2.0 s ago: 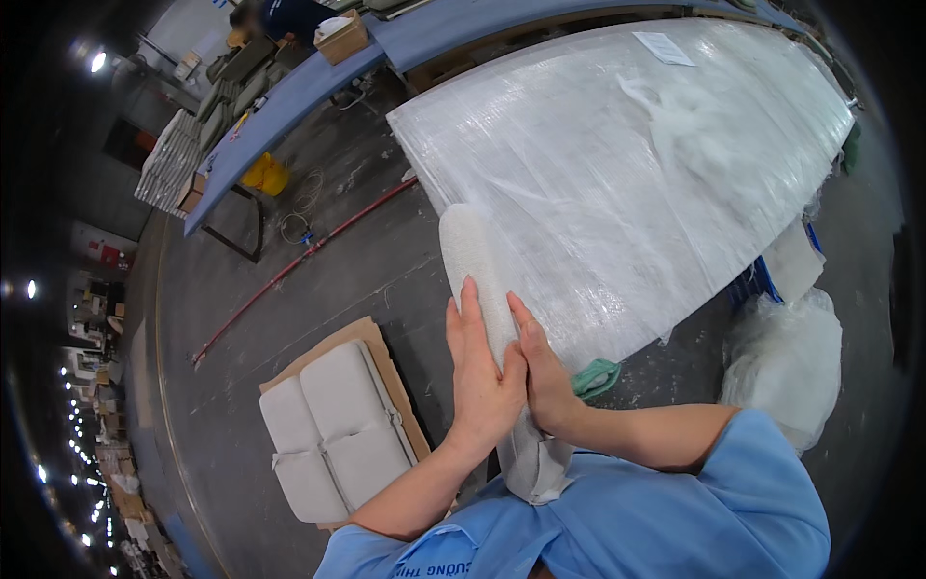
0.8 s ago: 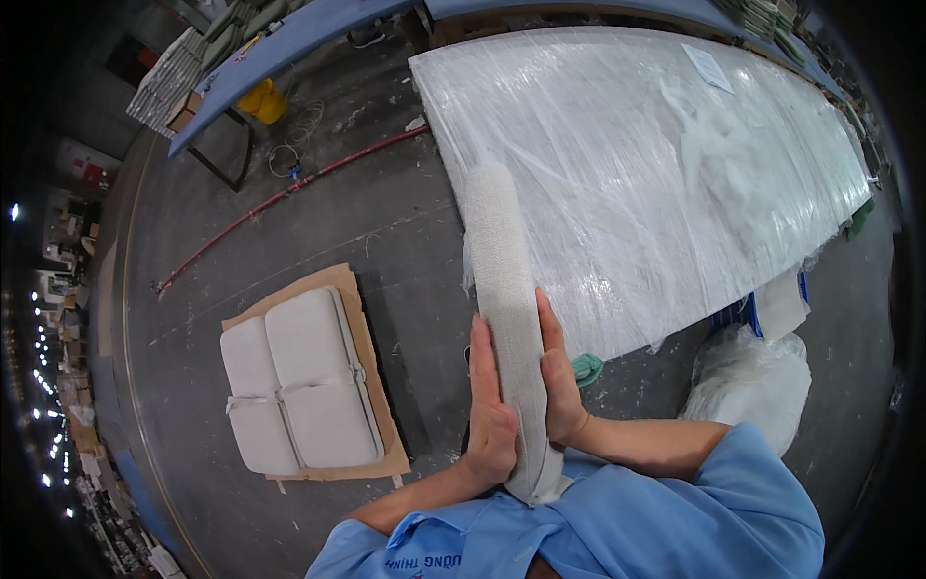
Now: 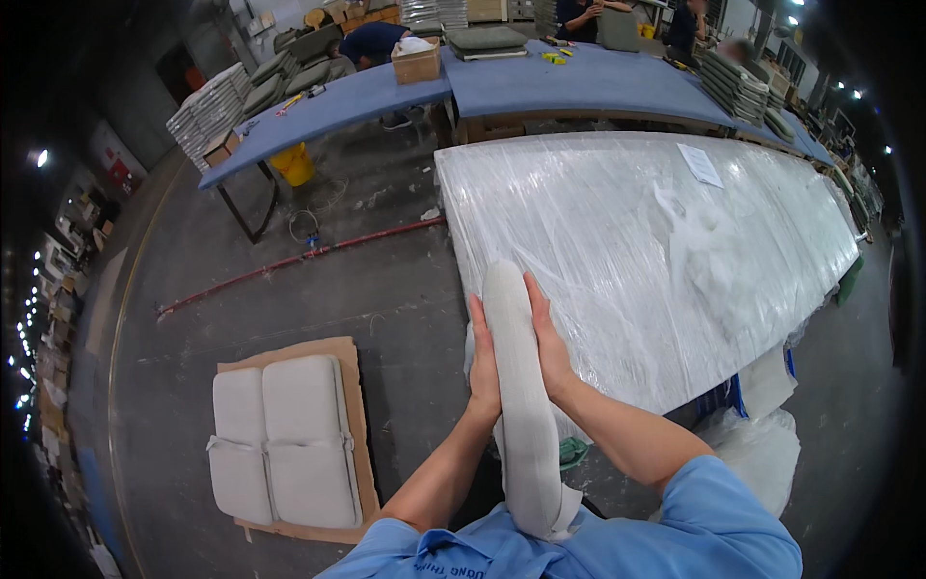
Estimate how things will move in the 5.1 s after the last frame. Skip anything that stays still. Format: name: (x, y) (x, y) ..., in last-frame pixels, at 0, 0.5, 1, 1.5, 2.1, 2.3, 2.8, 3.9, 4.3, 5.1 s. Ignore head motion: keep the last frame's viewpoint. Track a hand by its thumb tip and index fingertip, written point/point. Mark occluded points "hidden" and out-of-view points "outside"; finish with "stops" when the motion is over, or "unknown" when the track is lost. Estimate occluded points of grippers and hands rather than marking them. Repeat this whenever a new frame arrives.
light grey cushion: (524, 394) (512, 383) (507, 405) (511, 393) (513, 406) (513, 396) (521, 394) (504, 365) (498, 373) (507, 364)
left hand: (471, 321)/(472, 291) (483, 308)/(461, 283) (514, 319)/(482, 269) (477, 330)/(468, 300) (497, 336)/(470, 302) (479, 343)/(482, 314) (492, 392)/(477, 351) (438, 286)/(447, 267) (469, 232)/(454, 209) (430, 239)/(441, 231)
right hand: (548, 291)/(523, 271) (523, 301)/(512, 280) (518, 305)/(508, 283) (525, 310)/(515, 296) (515, 325)/(508, 302) (531, 334)/(519, 320) (535, 342)/(516, 317) (492, 233)/(476, 232) (489, 250)/(479, 248) (479, 214)/(461, 213)

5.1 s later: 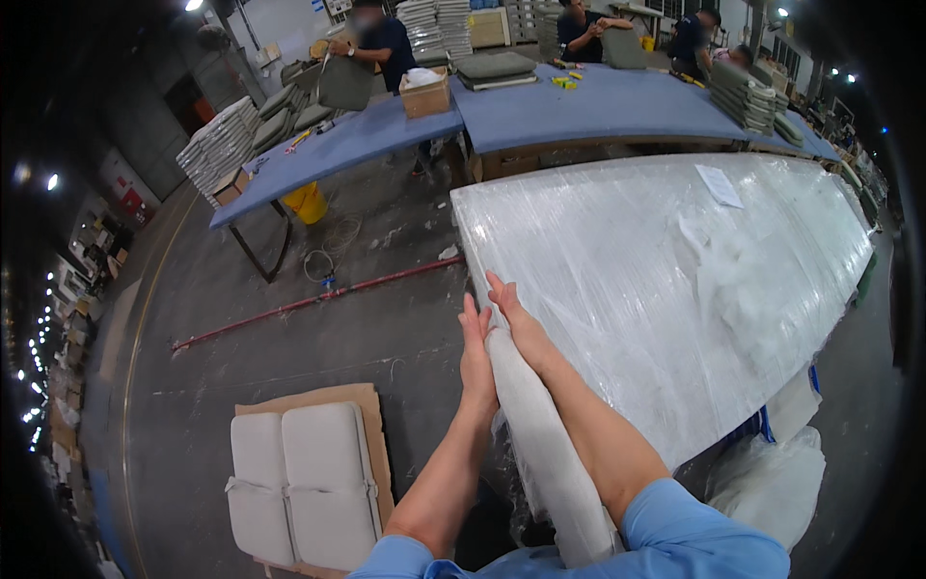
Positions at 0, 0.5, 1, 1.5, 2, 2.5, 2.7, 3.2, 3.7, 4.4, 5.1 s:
light grey cushion: (543, 437) (535, 440) (546, 442) (542, 448) (551, 448) (552, 451) (566, 445) (563, 463) (556, 447) (521, 445) (500, 455)
left hand: (459, 312)/(468, 295) (491, 277)/(476, 255) (467, 313)/(475, 298) (495, 277)/(484, 267) (498, 273)/(487, 259) (466, 332)/(468, 309) (501, 353)/(487, 315) (562, 316)/(553, 283) (501, 337)/(491, 299) (484, 299)/(487, 272) (447, 346)/(461, 319)
right hand: (511, 282)/(488, 274) (506, 315)/(495, 312) (507, 288)/(485, 274) (516, 312)/(494, 305) (523, 298)/(504, 277) (532, 319)/(510, 302) (543, 313)/(517, 282) (554, 343)/(532, 325) (541, 307)/(525, 278) (535, 309)/(506, 310) (500, 347)/(492, 325)

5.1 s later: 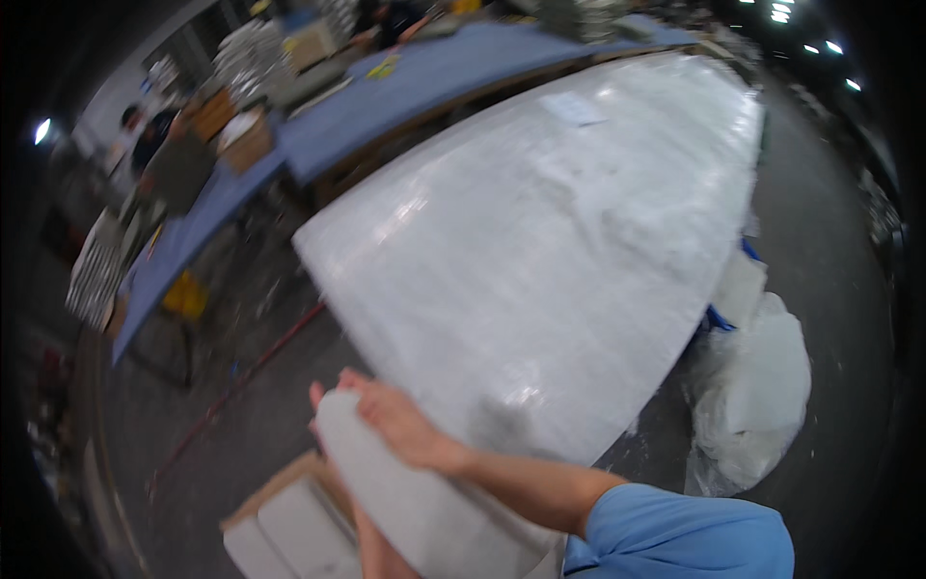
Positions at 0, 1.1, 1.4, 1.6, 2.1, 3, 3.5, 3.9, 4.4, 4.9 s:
light grey cushion: (420, 507) (442, 497) (438, 511) (451, 514) (458, 475) (444, 476) (446, 473) (439, 479) (448, 473) (455, 505)
left hand: (313, 422)/(319, 383) (360, 406)/(336, 367) (358, 403)/(318, 358) (380, 389)/(332, 346) (330, 379)/(352, 351) (299, 331)/(305, 296) (310, 356)/(331, 336) (311, 328)/(316, 309) (302, 369)/(316, 354) (310, 373)/(303, 335)
right hand: (358, 404)/(347, 379) (376, 380)/(364, 332) (367, 384)/(354, 341) (383, 384)/(365, 351) (337, 316)/(329, 290) (364, 345)/(356, 325) (327, 315)/(333, 301) (354, 331)/(357, 310) (384, 366)/(393, 336) (347, 351)/(341, 309)

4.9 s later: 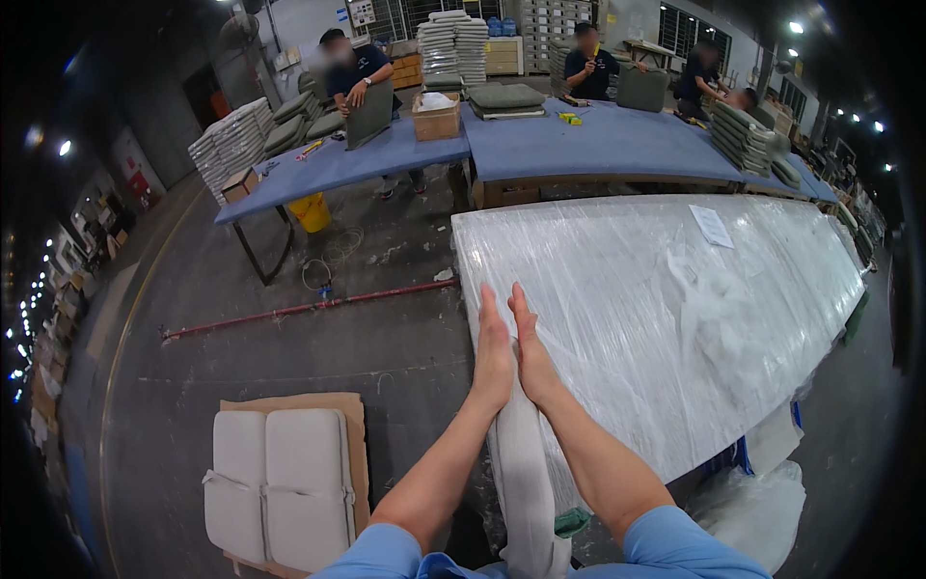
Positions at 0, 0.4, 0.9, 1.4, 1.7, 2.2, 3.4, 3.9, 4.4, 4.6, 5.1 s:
light grey cushion: (524, 460) (529, 451) (530, 463) (527, 458) (530, 458) (544, 464) (567, 439) (571, 461) (550, 464) (546, 465) (580, 452)
left hand: (491, 312)/(479, 289) (493, 317)/(484, 288) (512, 364)/(499, 332) (505, 379)/(498, 346) (493, 404)/(495, 377) (527, 411)/(515, 364) (562, 454)/(536, 403) (565, 488)/(547, 438) (549, 500)/(523, 443) (547, 516)/(521, 463) (561, 409)/(545, 374)
right hand: (528, 312)/(518, 287) (540, 372)/(527, 362) (568, 349)/(544, 309) (558, 369)/(535, 347) unknown

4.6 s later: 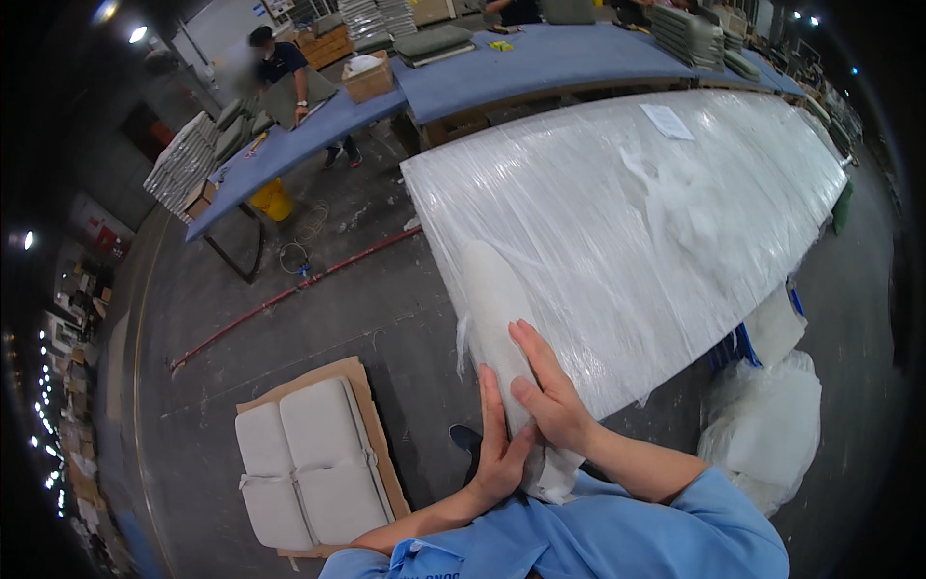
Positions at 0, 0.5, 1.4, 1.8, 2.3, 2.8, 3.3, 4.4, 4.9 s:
light grey cushion: (511, 369) (548, 352) (554, 383) (547, 320) (533, 321) (525, 319) (523, 318) (518, 418) (538, 374)
left hand: (524, 422)/(489, 372) (518, 311)/(500, 282) (534, 354)/(530, 317) (521, 324)/(523, 272) (523, 343)/(535, 288) (517, 323)/(521, 305) (505, 389)/(520, 335) (512, 360)/(511, 363) (416, 294)/(439, 316)
right hand: (515, 384)/(520, 329) (533, 393)/(555, 301) (593, 391)/(619, 342) (581, 364)/(622, 308) (520, 350)/(553, 300) (511, 333)/(533, 315) (507, 370)/(526, 354) (561, 387)/(559, 382) (676, 420)/(639, 402)

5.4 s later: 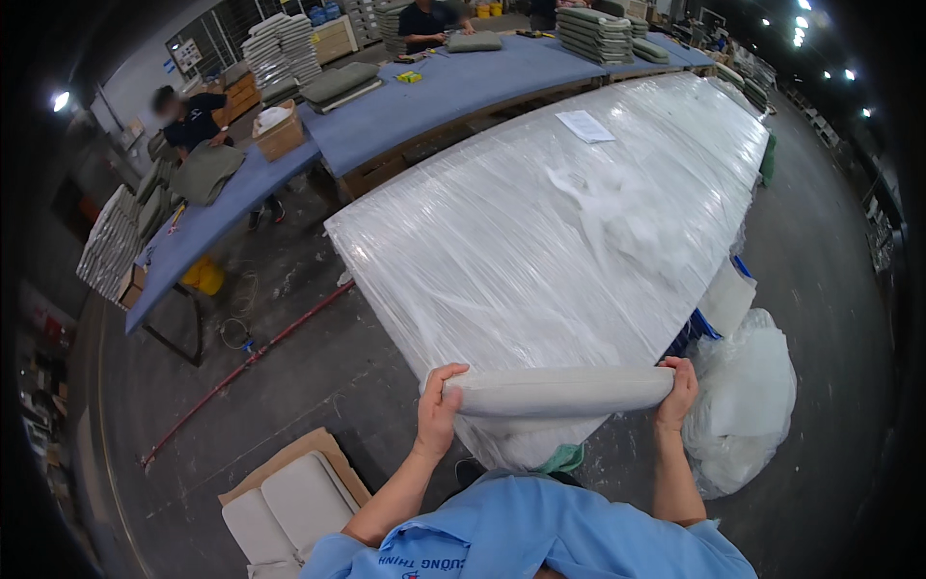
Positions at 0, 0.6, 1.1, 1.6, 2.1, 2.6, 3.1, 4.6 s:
light grey cushion: (557, 394) (551, 394) (540, 411) (542, 434) (535, 450) (532, 487) (527, 488) (535, 484)
left hand: (452, 388)/(458, 368) (486, 413)/(464, 373) (477, 436)/(471, 399) (467, 474)/(475, 441) (462, 444)/(463, 427) (527, 395)/(516, 386) (520, 396)/(514, 396) (494, 392)/(492, 392)
right hand: (683, 356)/(664, 360) (663, 362)/(658, 364) (551, 444)/(564, 390) (559, 395)/(560, 386) (554, 384)/(556, 382) (540, 400)/(545, 396) (544, 403)/(546, 405) (566, 393)/(566, 393)

